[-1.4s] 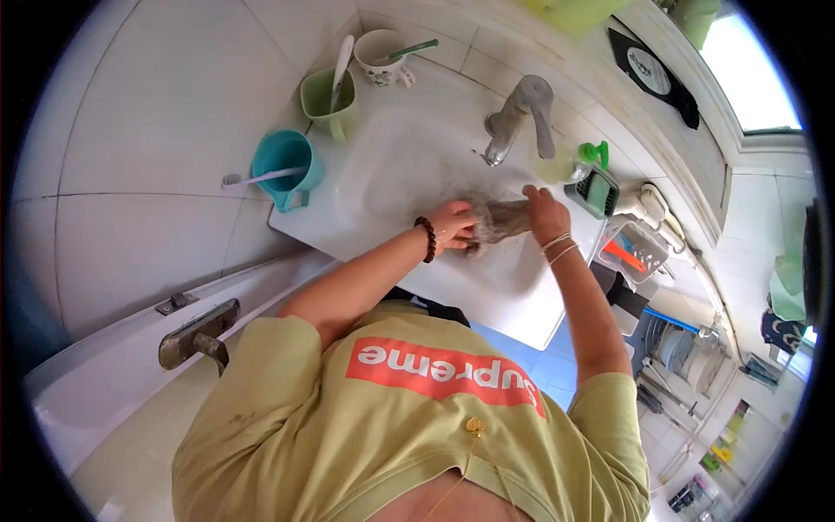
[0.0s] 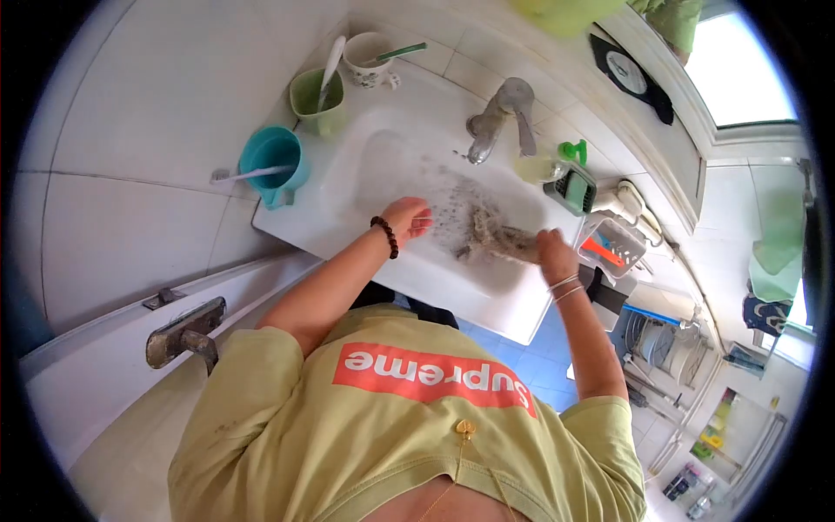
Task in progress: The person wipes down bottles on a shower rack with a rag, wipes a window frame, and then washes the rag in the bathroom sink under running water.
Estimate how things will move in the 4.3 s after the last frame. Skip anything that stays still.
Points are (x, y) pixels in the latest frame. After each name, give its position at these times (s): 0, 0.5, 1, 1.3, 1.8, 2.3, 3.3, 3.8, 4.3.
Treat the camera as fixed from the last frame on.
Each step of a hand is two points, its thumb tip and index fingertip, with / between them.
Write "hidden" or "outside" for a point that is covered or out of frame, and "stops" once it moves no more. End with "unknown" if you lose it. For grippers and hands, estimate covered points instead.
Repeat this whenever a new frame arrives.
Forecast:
gray rag: (498, 235) (515, 227) (478, 260) (424, 234) (346, 196) (342, 206) (332, 226) (452, 244) (412, 164)
teal cup with toothbrush: (274, 162) (274, 162) (274, 162) (274, 162) (274, 162) (253, 198) (247, 178) (268, 168) (267, 174)
left hand: (426, 199)/(424, 201) (429, 202)/(426, 204) (415, 178)/(415, 180) (390, 175)/(393, 173) (278, 217)/(265, 210) (266, 238)/(271, 242) (261, 223)/(265, 225) (277, 206)/(278, 209) (274, 223)/(258, 213)
right hand: (540, 243)/(541, 240) (565, 255)/(565, 248) (472, 310)/(472, 307) (385, 269)/(384, 264) (337, 182)/(334, 181) (298, 172)/(285, 164) (337, 271)/(321, 270) (475, 287)/(467, 283) (427, 122)/(442, 97)

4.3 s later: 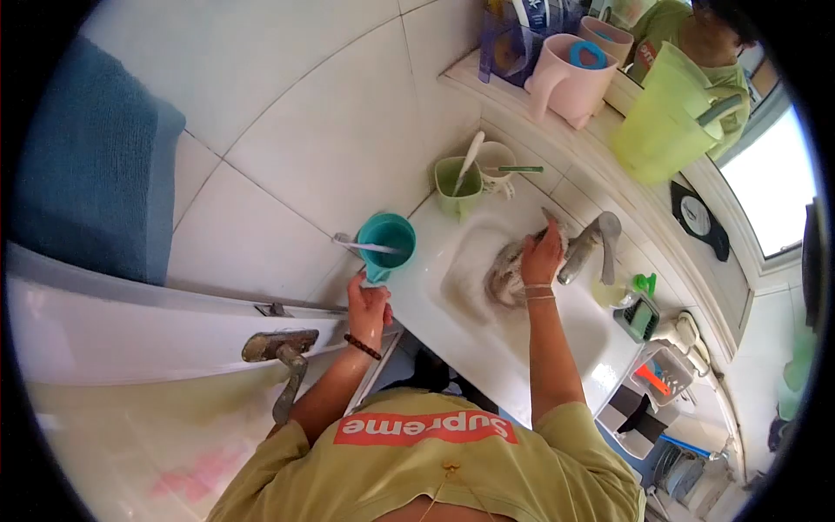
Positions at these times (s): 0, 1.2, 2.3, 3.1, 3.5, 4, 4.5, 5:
gray rag: (509, 271) (522, 291) (511, 299) (532, 313) (556, 316) (531, 313) (536, 315) (517, 316)
left hand: (382, 287)/(370, 273) (477, 309)/(473, 304) (515, 293)/(521, 295) (528, 285)/(548, 295) (536, 291)/(551, 296) (536, 283)/(548, 290) (532, 280)/(548, 293) (485, 259)/(500, 267)
right hand: (529, 237)/(546, 217) (503, 316)/(502, 296) (510, 288)/(515, 288) (484, 307)/(488, 296) (528, 307)/(531, 306) (538, 337)/(550, 321) (556, 336)/(565, 327) (548, 347)/(550, 338)

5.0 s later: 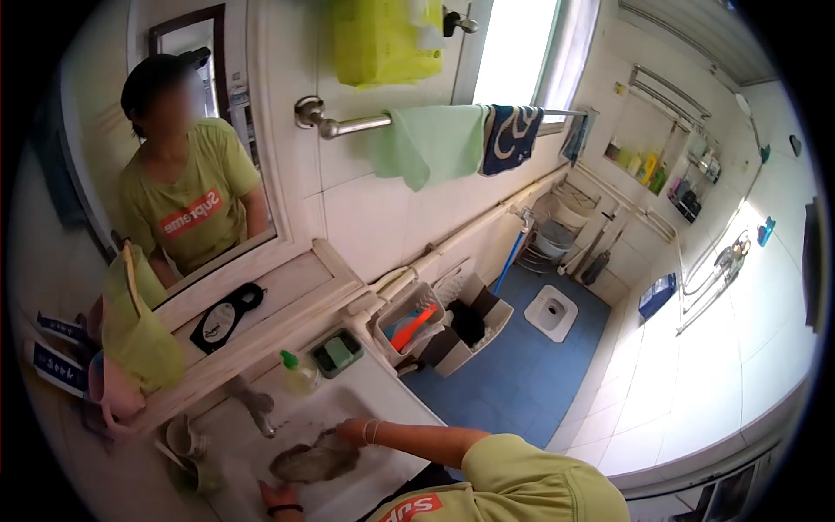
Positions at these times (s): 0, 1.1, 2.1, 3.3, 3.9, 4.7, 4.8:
gray rag: (314, 461) (315, 460) (293, 478) (302, 481) (324, 458) (312, 471) (320, 465)
left hand: (260, 473)/(271, 462) (286, 457)/(298, 445) (304, 466)/(303, 465) (283, 484)/(287, 473) (287, 472)/(294, 472) (290, 464)/(297, 452) (301, 461)/(306, 453)
right hand: (350, 438)/(343, 434) (323, 452)/(322, 448) (281, 487)/(282, 473) (305, 461)/(304, 458) (332, 438)/(331, 425) (299, 456)/(298, 447) (303, 447)/(305, 440)

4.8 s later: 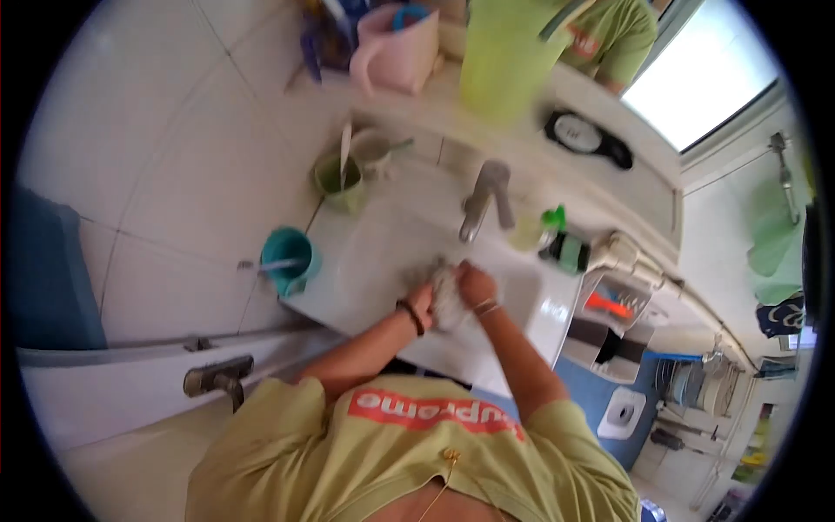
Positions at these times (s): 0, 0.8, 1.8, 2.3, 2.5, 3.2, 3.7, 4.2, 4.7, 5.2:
gray rag: (445, 295) (402, 287) (458, 291) (455, 296) (435, 284) (454, 292) (453, 287) (441, 283) (450, 282) (462, 278)
left hand: (439, 275)/(449, 275) (406, 254)/(425, 263) (414, 271)/(412, 279) (412, 273)/(411, 281) (421, 265)/(433, 278) (441, 275)/(459, 275) (439, 278)/(455, 281) (422, 257)/(454, 263) (442, 257)/(453, 255) (467, 275)/(459, 262)
right hand: (455, 270)/(462, 267) (389, 303)/(397, 284) (480, 284)/(476, 268) (464, 314)/(466, 296) (448, 303)/(448, 284) (479, 285)/(451, 271) (459, 278)/(467, 260) (443, 284)/(452, 270) (451, 269)/(464, 261) (479, 263)/(464, 260)

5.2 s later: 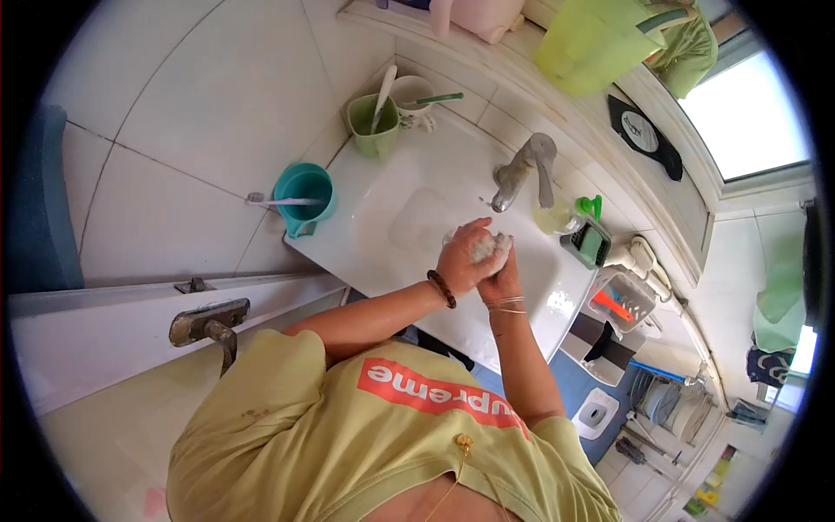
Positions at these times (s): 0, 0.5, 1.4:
gray rag: (487, 248) (513, 313) hidden
left hand: (495, 246)/(488, 231) (510, 312)/(524, 303) (472, 309)/(475, 307)
right hand: (506, 235)/(490, 229) (487, 259)/(478, 255) (437, 261)/(443, 260)

